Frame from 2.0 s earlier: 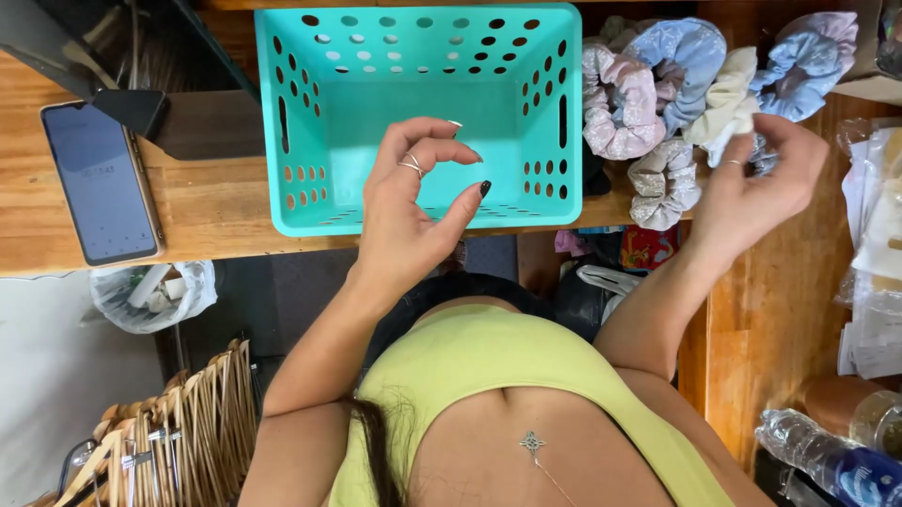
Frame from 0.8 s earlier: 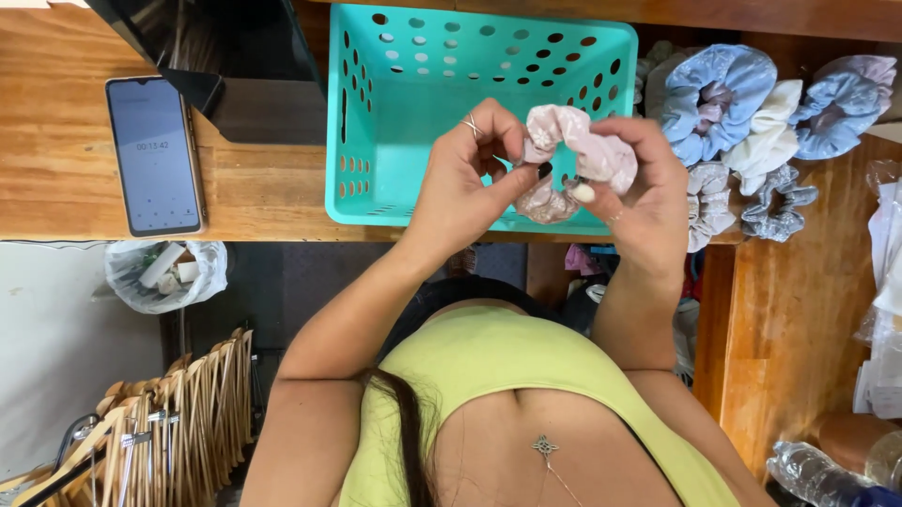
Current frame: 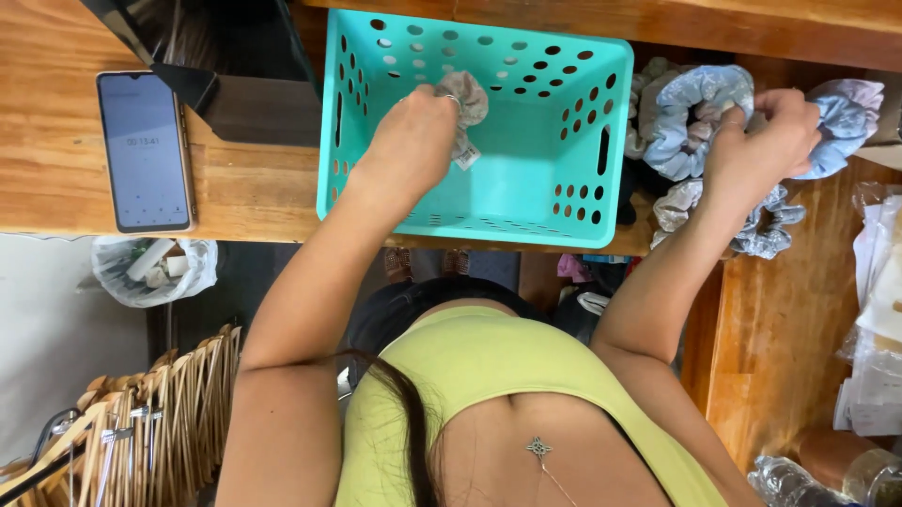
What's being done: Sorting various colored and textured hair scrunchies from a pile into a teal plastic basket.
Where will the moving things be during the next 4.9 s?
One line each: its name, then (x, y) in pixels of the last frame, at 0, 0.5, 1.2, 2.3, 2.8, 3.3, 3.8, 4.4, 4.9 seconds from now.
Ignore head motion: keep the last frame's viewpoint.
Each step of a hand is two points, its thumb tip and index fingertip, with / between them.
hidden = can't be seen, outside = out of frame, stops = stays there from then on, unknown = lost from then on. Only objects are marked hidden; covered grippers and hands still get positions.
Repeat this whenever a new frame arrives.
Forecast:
pale pink patterned scrunchie: (459, 106) (413, 118) stops
light blue floral scrunchie: (696, 115) (611, 156) (559, 142) (578, 145) (520, 94) stops
pink floral scrunchie: (700, 127) (700, 127) (700, 127) (700, 127) (689, 92) (701, 96) (601, 176) (556, 139) (447, 166)
left hand: (414, 141)/(438, 141) (573, 196)/(562, 86) (536, 197)/(533, 58) (495, 160)/(540, 165) (460, 155)/(477, 124) (521, 187)/(525, 113) (549, 186)/(556, 159) (543, 180)/(531, 101) (430, 166)/(445, 136)
right hand: (739, 118)/(752, 107) (650, 137)/(679, 132) (571, 159)/(605, 105) (672, 115)/(674, 102) (673, 132)/(650, 117) (698, 118)/(703, 106) (680, 171)/(676, 150) (559, 198)/(606, 128) (676, 135)/(678, 98)

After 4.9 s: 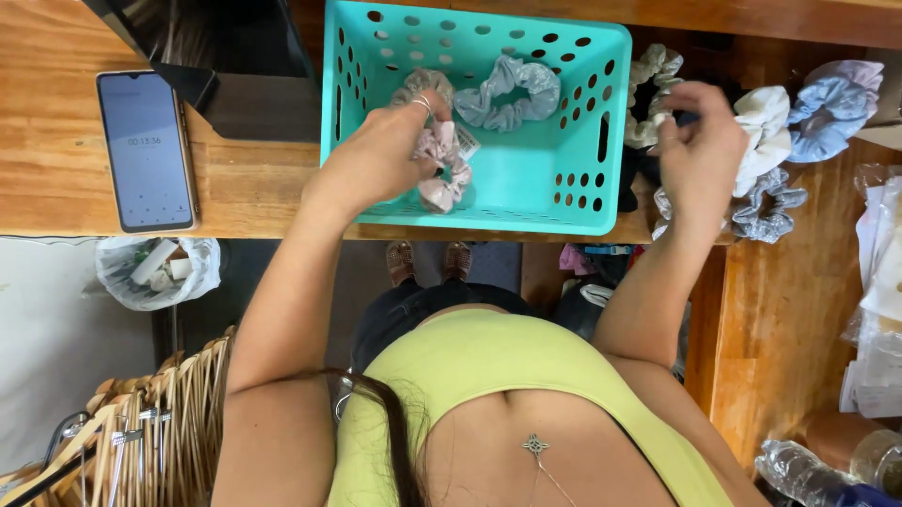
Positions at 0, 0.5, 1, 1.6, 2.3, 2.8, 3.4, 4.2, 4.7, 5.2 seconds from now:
pink floral scrunchie: (443, 162) (408, 161) stops
pale khaki scrunchie: (651, 96) (712, 89) (540, 143) (576, 158) (531, 166) (472, 179) stops
cream white scrunchie: (761, 131) (761, 131) (761, 131) (761, 131) (761, 131) (792, 120) (580, 166) (611, 166) (558, 150) (548, 151)
left hand: (426, 163)/(441, 133) (455, 150)/(442, 78) (526, 178)/(524, 97) (553, 193)/(533, 84) (474, 157)/(516, 115) (483, 157)/(456, 145) (551, 159)/(544, 125) (538, 161)/(577, 149) (495, 170)/(523, 158) (544, 203)/(530, 129)
right hand: (671, 126)/(672, 89) (732, 120)/(743, 99) (640, 146)/(593, 125) (607, 144)/(629, 129) (616, 140)/(629, 118) (807, 138)/(815, 131) (660, 153)/(662, 128) (741, 117)/(770, 104) (703, 143)/(699, 132) (713, 103)/(718, 97)

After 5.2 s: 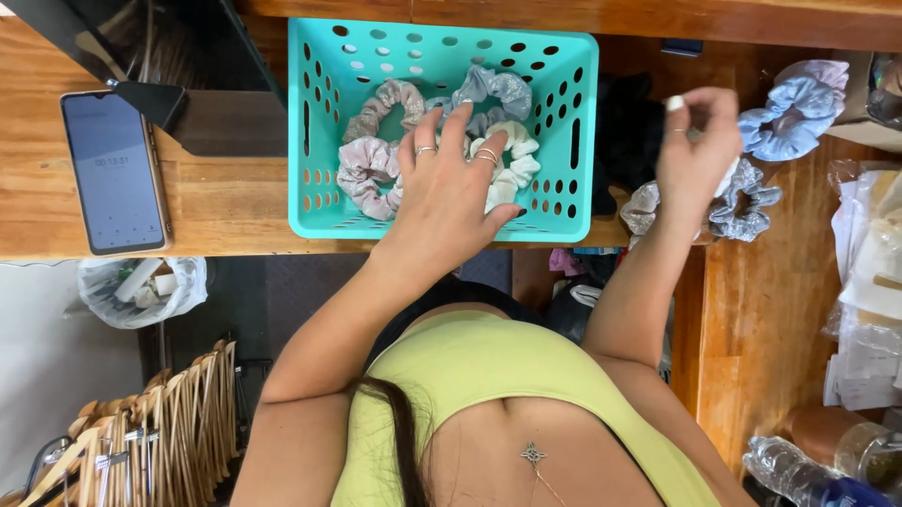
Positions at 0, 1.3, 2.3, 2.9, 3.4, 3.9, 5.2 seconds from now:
black scrunchie: (641, 134) (538, 193) (438, 122) (423, 131) (403, 122) stops
black scrunchie: hidden (628, 147) (628, 147) (628, 147) (634, 139) (544, 195) (487, 189)
left hand: (517, 211)/(498, 138) (510, 168)/(509, 98) (416, 125)/(458, 91) (415, 158)/(413, 128) (433, 163)/(412, 78) (548, 194)/(531, 80) (495, 154)/(523, 143)
right hand: (680, 106)/(684, 99) (593, 201)/(595, 146) (640, 142)/(654, 129) (665, 146)/(667, 136) (657, 148)/(666, 136) (608, 181)/(603, 166) (537, 186)/(546, 156)

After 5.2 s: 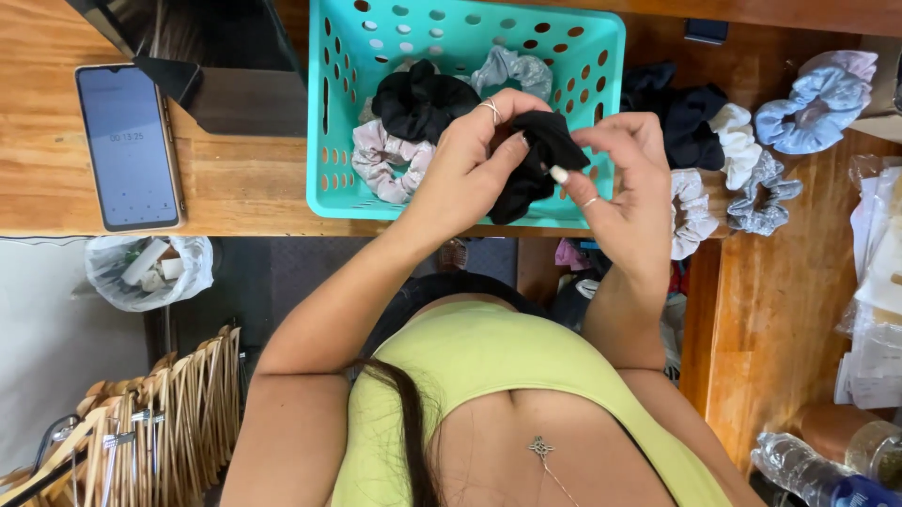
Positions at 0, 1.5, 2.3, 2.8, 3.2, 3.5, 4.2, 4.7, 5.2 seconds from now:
black scrunchie: (533, 162) (546, 118) (526, 122) (487, 112) stops
black scrunchie: (692, 125) (692, 125) (688, 118) (734, 120) (612, 145) (572, 121) (563, 134) (540, 145) (416, 60)
silvery beige patterned scrunchie: (688, 213) (688, 213) (688, 213) (688, 213) (688, 213) (688, 213) (688, 213) (688, 213) (650, 202)
left hand: (522, 135)/(552, 125) (511, 168)/(526, 132) (549, 163)/(520, 148) (599, 177)/(582, 90) (558, 147)/(556, 129) (534, 123)/(524, 112) (505, 163)/(479, 55) (487, 172)/(516, 157) (419, 113)/(425, 73)
right hand: (563, 170)/(573, 139) (607, 150)/(604, 107) (664, 147)/(682, 135) (774, 128)/(778, 117) (645, 172)/(680, 109) (617, 160)/(629, 95) (603, 133)/(631, 129) (572, 147)/(588, 129) (626, 224)/(655, 216)

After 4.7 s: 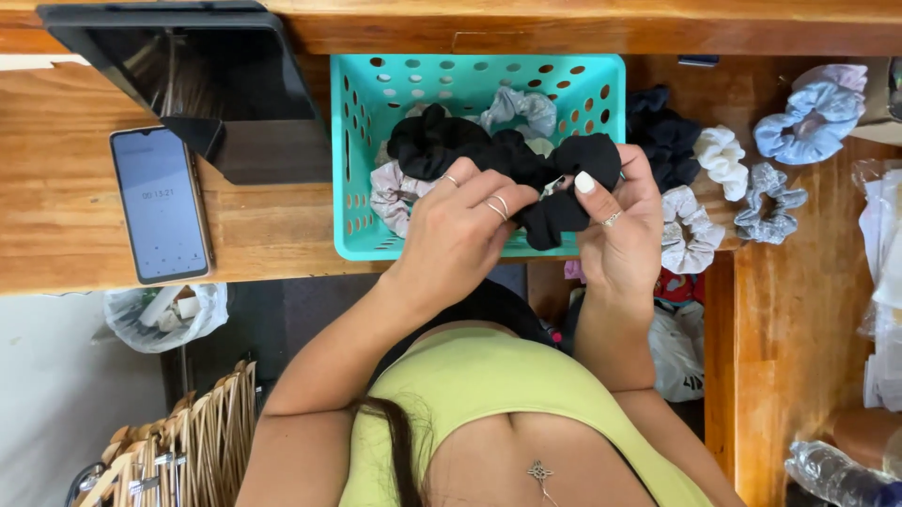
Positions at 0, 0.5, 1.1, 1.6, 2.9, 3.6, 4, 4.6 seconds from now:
black scrunchie: (557, 183) (438, 110) (408, 124) stops
silvery beige patterned scrunchie: (689, 230) (660, 221) (629, 184) (569, 191) (598, 164) (557, 186) (556, 200) (556, 200)
black scrunchie: (668, 146) (668, 146) (668, 146) (668, 146) (668, 146) (668, 146) (686, 144) (570, 196)
left hand: (505, 209)/(534, 194) (436, 156)/(441, 121) (571, 241)/(554, 144) (566, 189)/(549, 131) (567, 211)/(565, 208) (592, 253)/(524, 247) (573, 205)/(554, 183) (509, 170)/(508, 148)
right hand: (584, 179)/(598, 161) (637, 242)/(665, 232) (654, 210)/(679, 192) (582, 197)/(594, 170) (613, 164)/(628, 159) (682, 149)/(687, 135) (677, 161)/(680, 144) (638, 173)/(618, 162)

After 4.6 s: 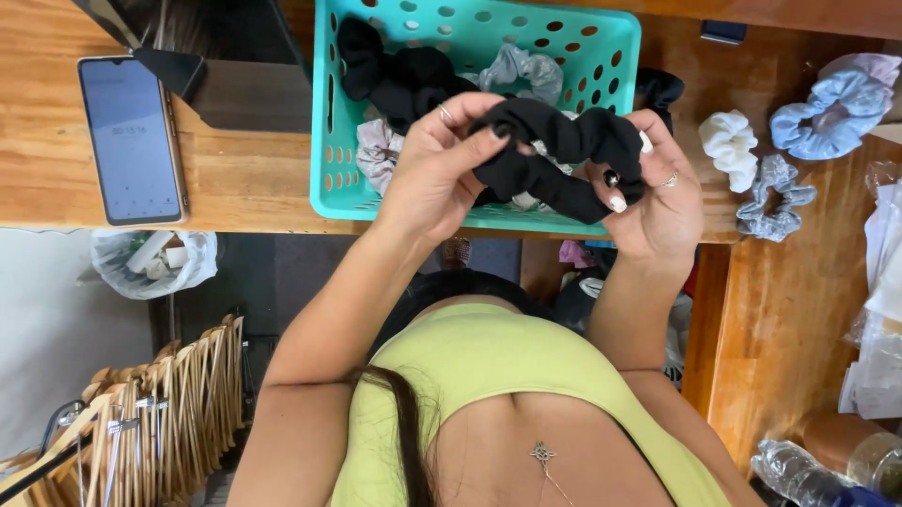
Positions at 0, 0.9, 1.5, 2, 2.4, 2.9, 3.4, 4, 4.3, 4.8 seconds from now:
black scrunchie: (558, 158) (486, 107) (436, 103) (402, 106) stops
black scrunchie: (657, 92) (657, 92) (658, 113) (607, 139) (583, 130) (576, 109) (590, 111) (541, 69) stops
small white scrunchie: (729, 148) (729, 148) (729, 148) (729, 148) (729, 148) (729, 148) (729, 148) (729, 148) (726, 125) (707, 111)
left hand: (505, 134)/(507, 110) (485, 139)/(467, 74) (390, 127)/(427, 60) (571, 184)/(549, 53) (528, 116)/(512, 55) (563, 185)/(534, 45) (541, 172)/(567, 109) (509, 151)/(517, 85) (529, 154)/(533, 116) (527, 162)/(526, 112)
right hand: (644, 151)/(624, 138) (651, 129)/(654, 99) (644, 145)/(645, 126) (650, 149)/(652, 134) (632, 133)/(630, 106) (584, 161)/(635, 77) (608, 133)/(650, 91) (606, 92)/(620, 44) (720, 124)/(738, 99) (735, 121)/(766, 112)

